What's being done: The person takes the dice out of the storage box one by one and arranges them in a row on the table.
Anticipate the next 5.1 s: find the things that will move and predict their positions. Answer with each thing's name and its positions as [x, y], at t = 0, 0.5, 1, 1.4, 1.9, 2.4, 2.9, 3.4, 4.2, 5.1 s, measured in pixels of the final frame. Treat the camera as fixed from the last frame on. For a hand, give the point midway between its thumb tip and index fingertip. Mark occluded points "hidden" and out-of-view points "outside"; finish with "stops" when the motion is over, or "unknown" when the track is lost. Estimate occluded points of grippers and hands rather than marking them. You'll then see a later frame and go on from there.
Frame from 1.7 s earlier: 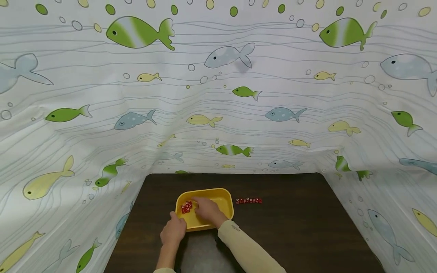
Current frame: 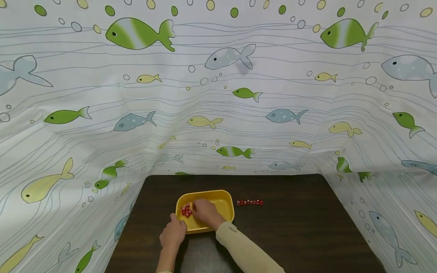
red die: [193, 206] [193, 205] [195, 202] [201, 198] [211, 192] [224, 190] [237, 188] [251, 190] [268, 197] [265, 201]
right hand: [189, 214] [189, 213] [189, 207] [194, 202] [204, 196] [217, 193] [231, 190] [246, 192] [263, 198] [262, 203]

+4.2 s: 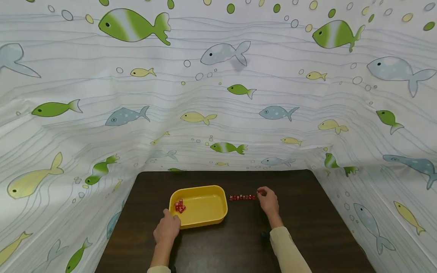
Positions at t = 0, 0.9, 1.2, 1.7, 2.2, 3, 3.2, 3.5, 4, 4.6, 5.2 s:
right hand: [256, 193] [254, 198] [255, 198] [253, 192] [233, 188] [201, 197] [195, 200] [188, 206] [181, 209] [181, 213] [181, 214]

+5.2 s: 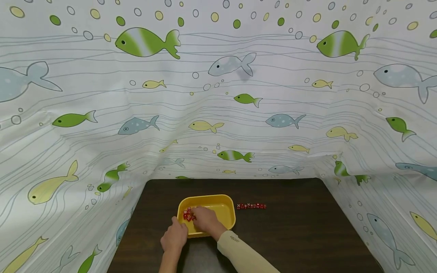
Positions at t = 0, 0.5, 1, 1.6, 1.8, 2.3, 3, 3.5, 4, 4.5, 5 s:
red die: [193, 217] [198, 216] [204, 208] [223, 195] [229, 194] [242, 193] [266, 196] [270, 202] [269, 204] stops
right hand: [188, 221] [193, 219] [196, 212] [217, 198] [223, 196] [238, 196] [262, 198] [267, 203] [267, 205] [265, 205] [265, 200]

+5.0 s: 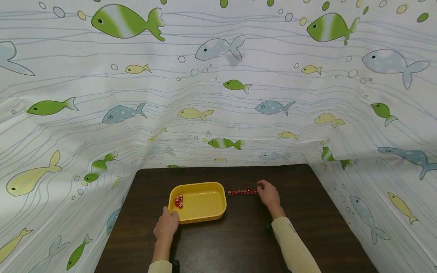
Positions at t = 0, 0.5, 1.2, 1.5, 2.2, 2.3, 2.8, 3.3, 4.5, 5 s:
red die: [181, 206] [181, 206] [181, 206] [181, 206] [181, 206] [181, 206] [180, 205] [181, 206] [190, 194] [201, 187]
right hand: [255, 187] [231, 183] [199, 196] [190, 201] [177, 208] [176, 208] [175, 210] [176, 209] [183, 199] [196, 190]

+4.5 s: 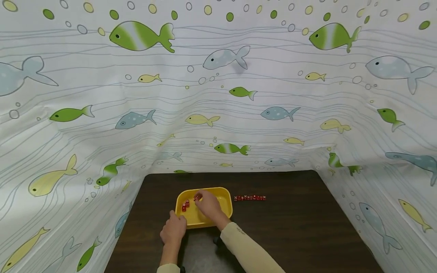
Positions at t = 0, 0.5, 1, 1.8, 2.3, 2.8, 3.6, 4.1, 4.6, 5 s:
red die: [197, 198] [208, 191] [225, 189] [250, 182] [263, 184] [269, 193] [268, 196] stops
right hand: [191, 202] [202, 194] [220, 190] [247, 183] [260, 185] [267, 194] [266, 197] [265, 197] [264, 194] [248, 185]

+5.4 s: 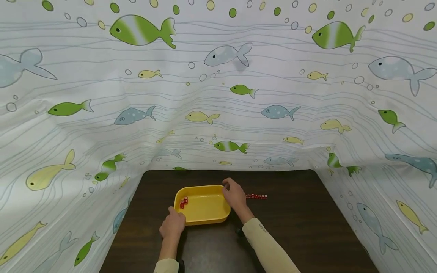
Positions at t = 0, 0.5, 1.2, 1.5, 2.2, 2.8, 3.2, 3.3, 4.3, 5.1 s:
red die: [186, 199] [186, 199] [186, 199] [186, 199] [186, 199] [188, 198] [189, 198] [189, 197] [198, 191] [221, 180]
right hand: [219, 187] [193, 195] [182, 200] [181, 201] [181, 203] [185, 203] [186, 202] [186, 202] [192, 194] [215, 184]

